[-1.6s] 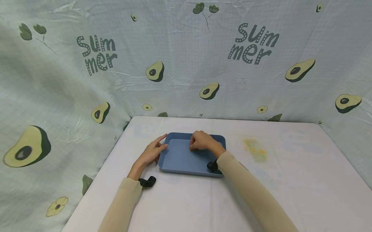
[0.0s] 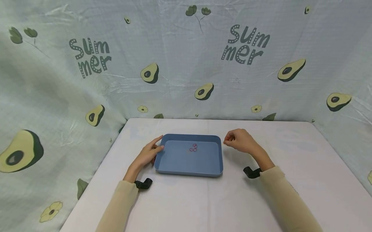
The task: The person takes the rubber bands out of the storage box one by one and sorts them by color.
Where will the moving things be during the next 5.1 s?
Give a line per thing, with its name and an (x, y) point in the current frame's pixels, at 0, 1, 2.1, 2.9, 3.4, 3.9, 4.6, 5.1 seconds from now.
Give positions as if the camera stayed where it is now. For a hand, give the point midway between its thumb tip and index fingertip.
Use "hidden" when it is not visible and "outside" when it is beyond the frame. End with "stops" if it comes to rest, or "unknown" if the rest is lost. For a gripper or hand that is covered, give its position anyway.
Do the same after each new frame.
orange rubber band: (224, 144) (258, 145) (266, 152) stops
right hand: (222, 143) (255, 145) (264, 151) (264, 150) (261, 146) (257, 143) (247, 144) (233, 141)

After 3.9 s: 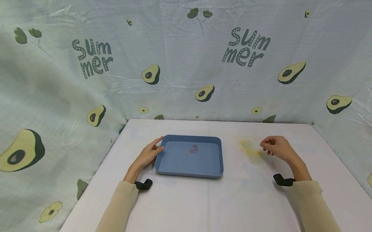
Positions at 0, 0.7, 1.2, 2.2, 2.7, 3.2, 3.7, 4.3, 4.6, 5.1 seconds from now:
right hand: (257, 145) (247, 146) (233, 142) (204, 141) (189, 148) (186, 154) stops

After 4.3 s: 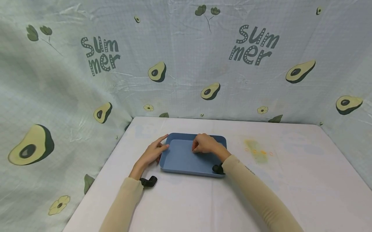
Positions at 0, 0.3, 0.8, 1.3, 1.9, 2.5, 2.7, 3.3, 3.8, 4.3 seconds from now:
orange rubber band: (194, 152) (193, 152) (194, 152) (196, 151) (203, 147) (216, 144) (220, 143) (244, 143) (266, 148) (280, 153)
right hand: (190, 152) (191, 152) (191, 152) (193, 150) (201, 146) (213, 144) (217, 143) (241, 142) (263, 147) (278, 152)

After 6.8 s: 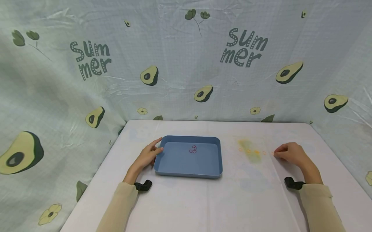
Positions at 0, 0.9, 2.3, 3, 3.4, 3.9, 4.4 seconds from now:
right hand: (273, 154) (268, 147) (225, 143) (209, 142) (198, 141) (192, 146) (193, 151)

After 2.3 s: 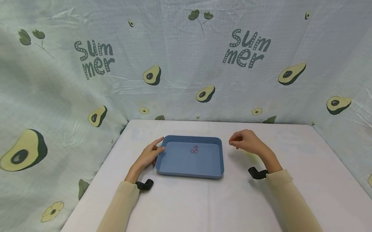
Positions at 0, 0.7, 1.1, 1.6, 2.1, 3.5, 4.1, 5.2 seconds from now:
right hand: (227, 143) (211, 142) (200, 142) (194, 146) (195, 151) stops

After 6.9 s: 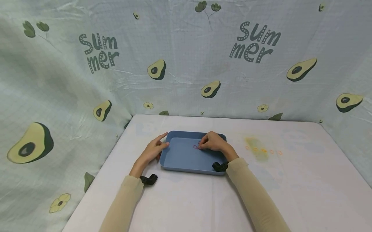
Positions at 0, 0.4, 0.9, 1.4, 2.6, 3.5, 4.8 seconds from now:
red rubber band: (199, 148) (199, 147) (200, 146) (203, 143) (228, 143) (246, 150) (247, 154)
right hand: (197, 148) (197, 147) (198, 146) (201, 142) (226, 143) (245, 150) (246, 154)

